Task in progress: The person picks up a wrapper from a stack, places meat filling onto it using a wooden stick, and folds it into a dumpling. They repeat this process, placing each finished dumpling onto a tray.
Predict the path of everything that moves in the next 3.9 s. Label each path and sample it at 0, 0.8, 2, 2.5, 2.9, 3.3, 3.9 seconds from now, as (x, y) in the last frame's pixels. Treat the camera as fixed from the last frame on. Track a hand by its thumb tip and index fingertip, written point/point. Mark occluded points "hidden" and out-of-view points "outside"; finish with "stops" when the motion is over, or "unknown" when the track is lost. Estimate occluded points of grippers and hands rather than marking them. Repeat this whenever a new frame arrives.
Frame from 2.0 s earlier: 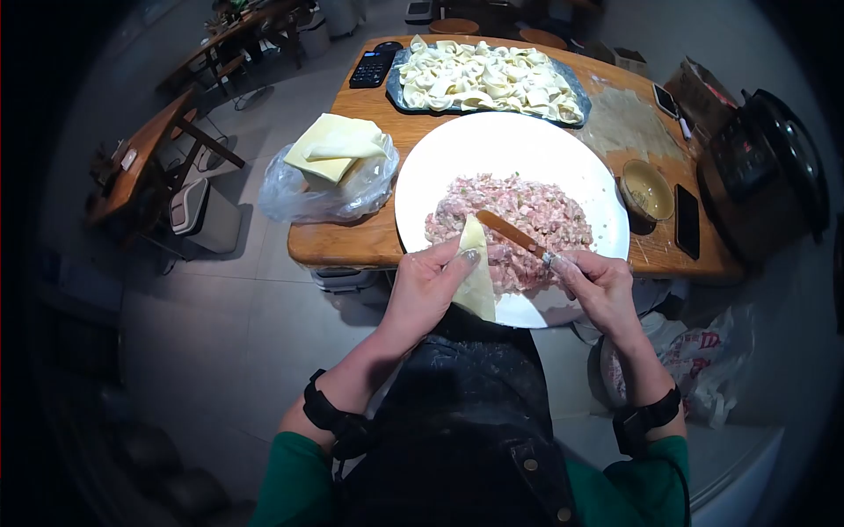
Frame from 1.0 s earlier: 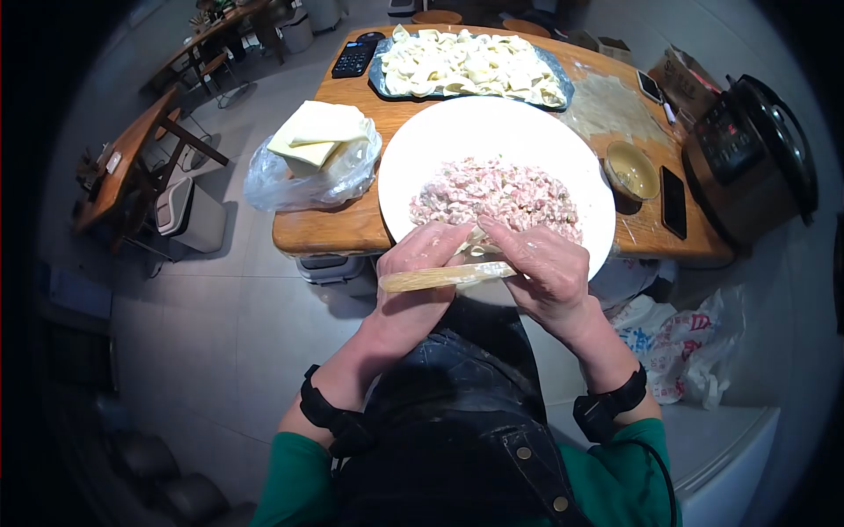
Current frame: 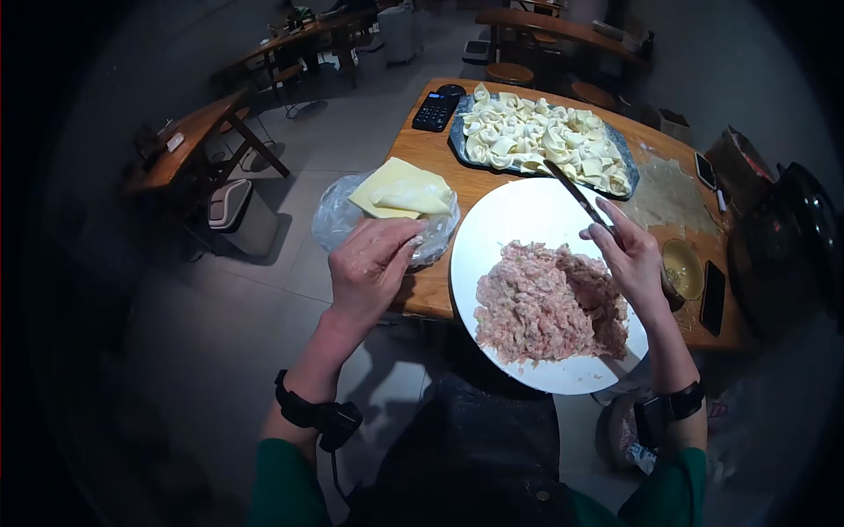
wooden filling stick: (576, 194) (546, 261) (538, 364) (527, 368) (512, 391) (516, 386) hidden
pale yellow dumpling wrapper: (411, 195) (502, 300) (472, 383) (479, 379) (474, 383) (489, 368) (495, 353)
left hand: (408, 245)/(418, 227) (493, 272)/(499, 269) (457, 371)/(481, 366) (467, 356)/(491, 350) (457, 363)/(485, 357) (452, 361)/(490, 346) (463, 354)/(490, 320)
right hand: (594, 231)/(597, 202) (542, 324)/(537, 308) (568, 402)/(557, 379) (558, 403)/(541, 376) (556, 426)/(537, 408) (548, 409)/(539, 371) (561, 394)/(544, 377)

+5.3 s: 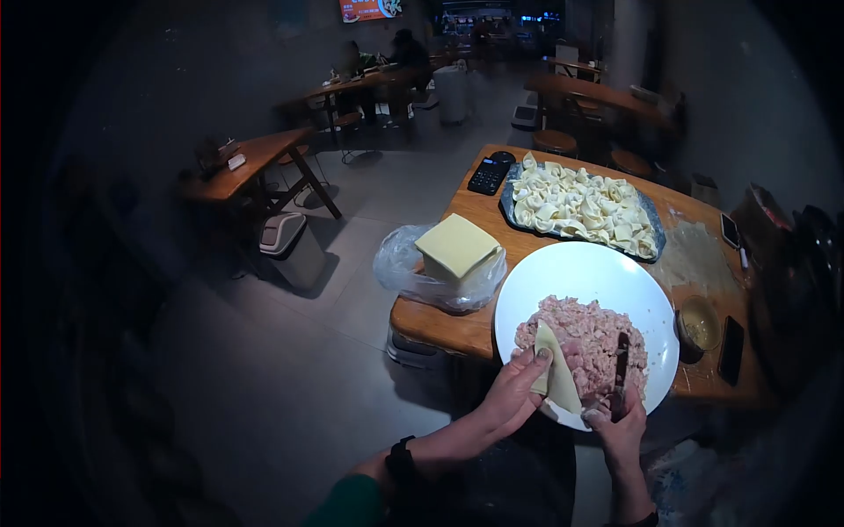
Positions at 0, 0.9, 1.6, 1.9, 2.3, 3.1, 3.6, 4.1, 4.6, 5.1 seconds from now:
wooden filling stick: (620, 373) (545, 386) (593, 310) (609, 343) (596, 363) (589, 370) (600, 376) (600, 379) stops
pale yellow dumpling wrapper: (555, 369) (570, 388) hidden hidden hidden hidden hidden hidden hidden hidden
pale yellow dumpling wrapper: hidden hidden (468, 242) (468, 242) (468, 242) (468, 242) (462, 244) (466, 239) (454, 214) (456, 225)
pale yellow dumpling wrapper: hidden hidden hidden hidden hidden hidden hidden hidden (450, 240) (484, 244)
left hand: (549, 357)/(563, 341) (553, 387)/(572, 371) (452, 259)/(460, 250) (441, 261)/(448, 255) (440, 261)/(448, 254) (442, 254)/(448, 250) (449, 228)/(442, 221) (452, 215)/(448, 207) (429, 188)/(432, 184) (474, 259)/(474, 250)
right hand: (581, 417)/(604, 387) (586, 393)/(593, 385) (613, 342)/(605, 326) (626, 377)/(620, 359) (618, 394)/(614, 377) (611, 399)/(606, 385) (620, 403)/(614, 391) (620, 406)/(614, 393) stops

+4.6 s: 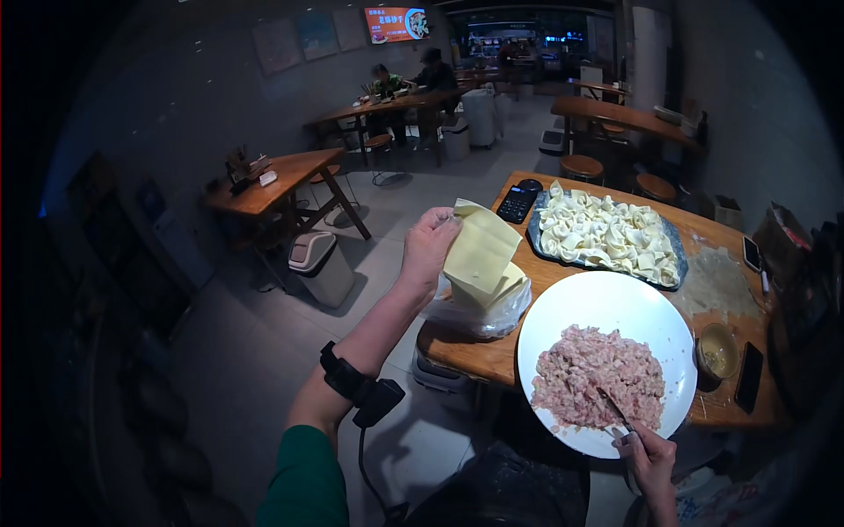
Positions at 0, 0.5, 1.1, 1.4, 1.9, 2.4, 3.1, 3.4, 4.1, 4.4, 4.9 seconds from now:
wooden filling stick: (616, 410) (611, 409) (602, 394) (550, 310) (502, 277) (615, 387) (584, 435) (575, 437) (561, 455) (545, 462) (570, 427)
pale yellow dumpling wrapper: (481, 245) (483, 256) (499, 275) (485, 261) (399, 220) (500, 450) (532, 452) (535, 453) (533, 452) (530, 448) (555, 416)
pale yellow dumpling wrapper: (477, 270) (509, 274) (506, 285) (497, 280) (486, 272) stops
left hand: (458, 220)/(461, 215) (499, 289)/(500, 280) (489, 261)/(486, 259) (476, 246)/(479, 252) (374, 214)/(390, 209) (495, 430)/(504, 433) (526, 434)/(545, 436) (528, 435)/(547, 436) (527, 431)/(550, 431) (514, 431)/(541, 427) (527, 396)/(559, 391)
right hand: (634, 436)/(629, 422) (632, 438)/(627, 426) (627, 418)/(623, 404) (583, 342)/(574, 319) (546, 298)/(526, 281) (644, 422)/(637, 400) (613, 469)/(604, 447) (611, 472)/(598, 451) (589, 495)/(575, 471) (575, 490)/(570, 473) (598, 459)/(599, 424)

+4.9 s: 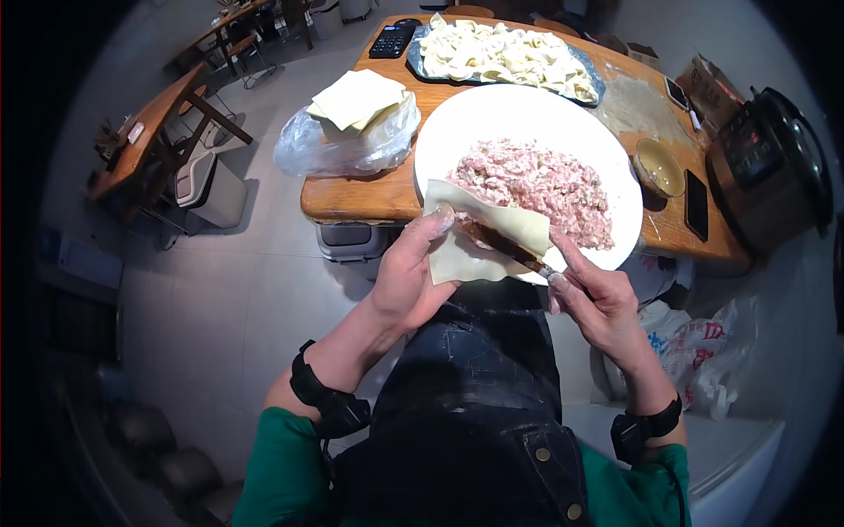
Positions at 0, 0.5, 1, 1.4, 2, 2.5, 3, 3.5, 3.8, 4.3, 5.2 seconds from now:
wooden filling stick: (508, 248) (538, 241) (563, 237) (659, 173) (569, 173) (599, 204) (579, 191) (603, 215) (487, 239) (532, 29) (560, 254)
pale yellow dumpling wrapper: (484, 237) (482, 196) (442, 191) (461, 212) (493, 217) (502, 213) (499, 206) (510, 213) (517, 229) hidden hidden
pale yellow dumpling wrapper: (357, 96) (357, 96) (357, 96) (357, 96) (357, 96) (357, 96) (357, 96) (357, 96) (357, 96) (370, 95) (392, 206)
left hand: (435, 212)/(479, 198) (403, 157)/(468, 121) (418, 162)/(437, 147) (452, 190)/(467, 178) (486, 195)/(495, 173) (464, 188)/(482, 166) (456, 182)/(475, 167) (470, 191)/(483, 171) (497, 227)/(512, 207) (349, 107)/(351, 96) (339, 190)/(381, 176)
right hand: (558, 287)/(546, 237) (557, 259)/(537, 228) (598, 254)/(592, 233) (683, 192)/(682, 191) (583, 218)/(580, 213) (538, 224)/(545, 204) (526, 220)/(525, 209) (534, 215)/(535, 199) (527, 237)/(532, 216) (526, 61)/(539, 48) (595, 290)/(586, 264)

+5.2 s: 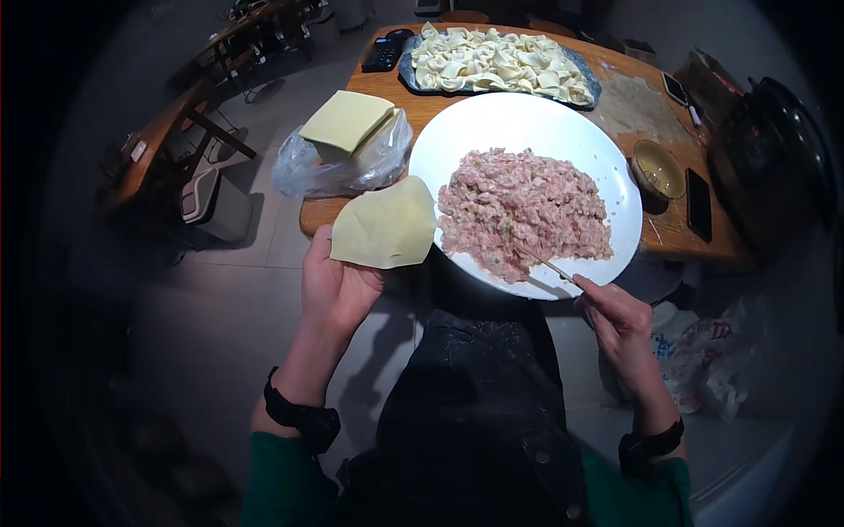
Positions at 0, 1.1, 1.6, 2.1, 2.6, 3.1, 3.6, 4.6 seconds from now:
wooden filling stick: (554, 269) (521, 278) (507, 316) (577, 264) (629, 220) (665, 186) (551, 200) (596, 204)
pale yellow dumpling wrapper: (385, 227) (466, 312) (464, 315) (475, 256) (477, 241) (483, 234) (494, 248) (515, 247)
left hand: (330, 216)/(370, 201) (447, 295)/(473, 291) (438, 294)/(472, 290) (411, 216)/(461, 182) (444, 219)/(468, 188) (475, 209)/(485, 196) (488, 227)/(492, 207) (489, 223)/(499, 202)
right hand: (591, 303)/(580, 278) (571, 316)/(554, 290) (564, 347)/(548, 324) (564, 299)/(535, 261) (546, 294)/(530, 265) (691, 201)/(687, 194) (580, 239)/(575, 245) (544, 245)/(546, 225)

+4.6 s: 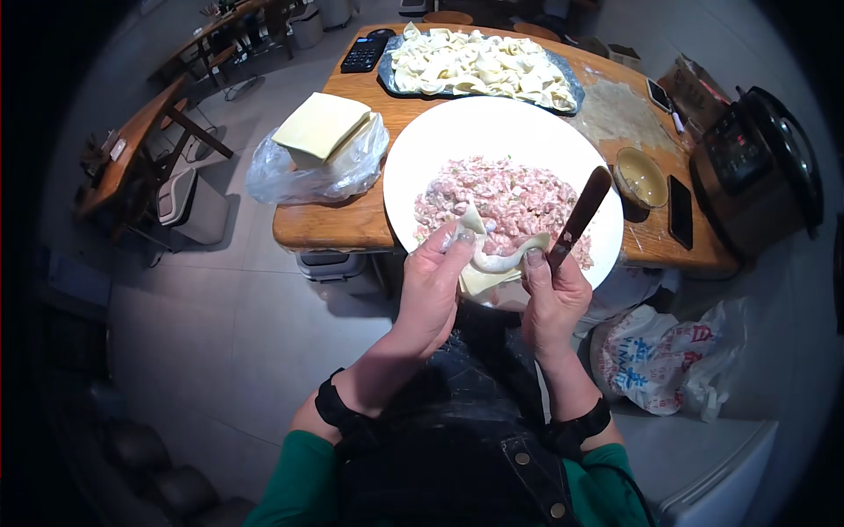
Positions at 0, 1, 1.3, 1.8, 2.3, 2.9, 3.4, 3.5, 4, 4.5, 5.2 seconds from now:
wooden filling stick: (579, 219) (536, 170) (558, 223) (519, 266) (501, 285) (512, 294) (487, 284) (478, 295) (478, 309) (522, 300) (479, 338)
pale yellow dumpling wrapper: (320, 124) (320, 124) (331, 116) (304, 87) (334, 240) (444, 324) (452, 322) (451, 322) (447, 325) (475, 339) (454, 328)
left hand: (466, 237)/(477, 214) (303, 141)/(309, 130) (307, 133)/(305, 130) (283, 81)/(293, 82) (292, 228)/(321, 202) (421, 304)/(454, 295) (429, 288)/(464, 280) (428, 289)/(464, 283) (414, 303)/(451, 293) (454, 312)/(484, 309) (422, 310)/(461, 301)
right hand: (523, 260)/(526, 239) (558, 214)/(551, 192) (578, 264)/(569, 238) (562, 304)/(549, 279) (557, 320)/(535, 295) (563, 331)/(542, 303) (539, 320)/(510, 291) (538, 335)/(508, 307) (529, 340)/(513, 315) (571, 340)/(552, 312) (526, 360)/(513, 343)

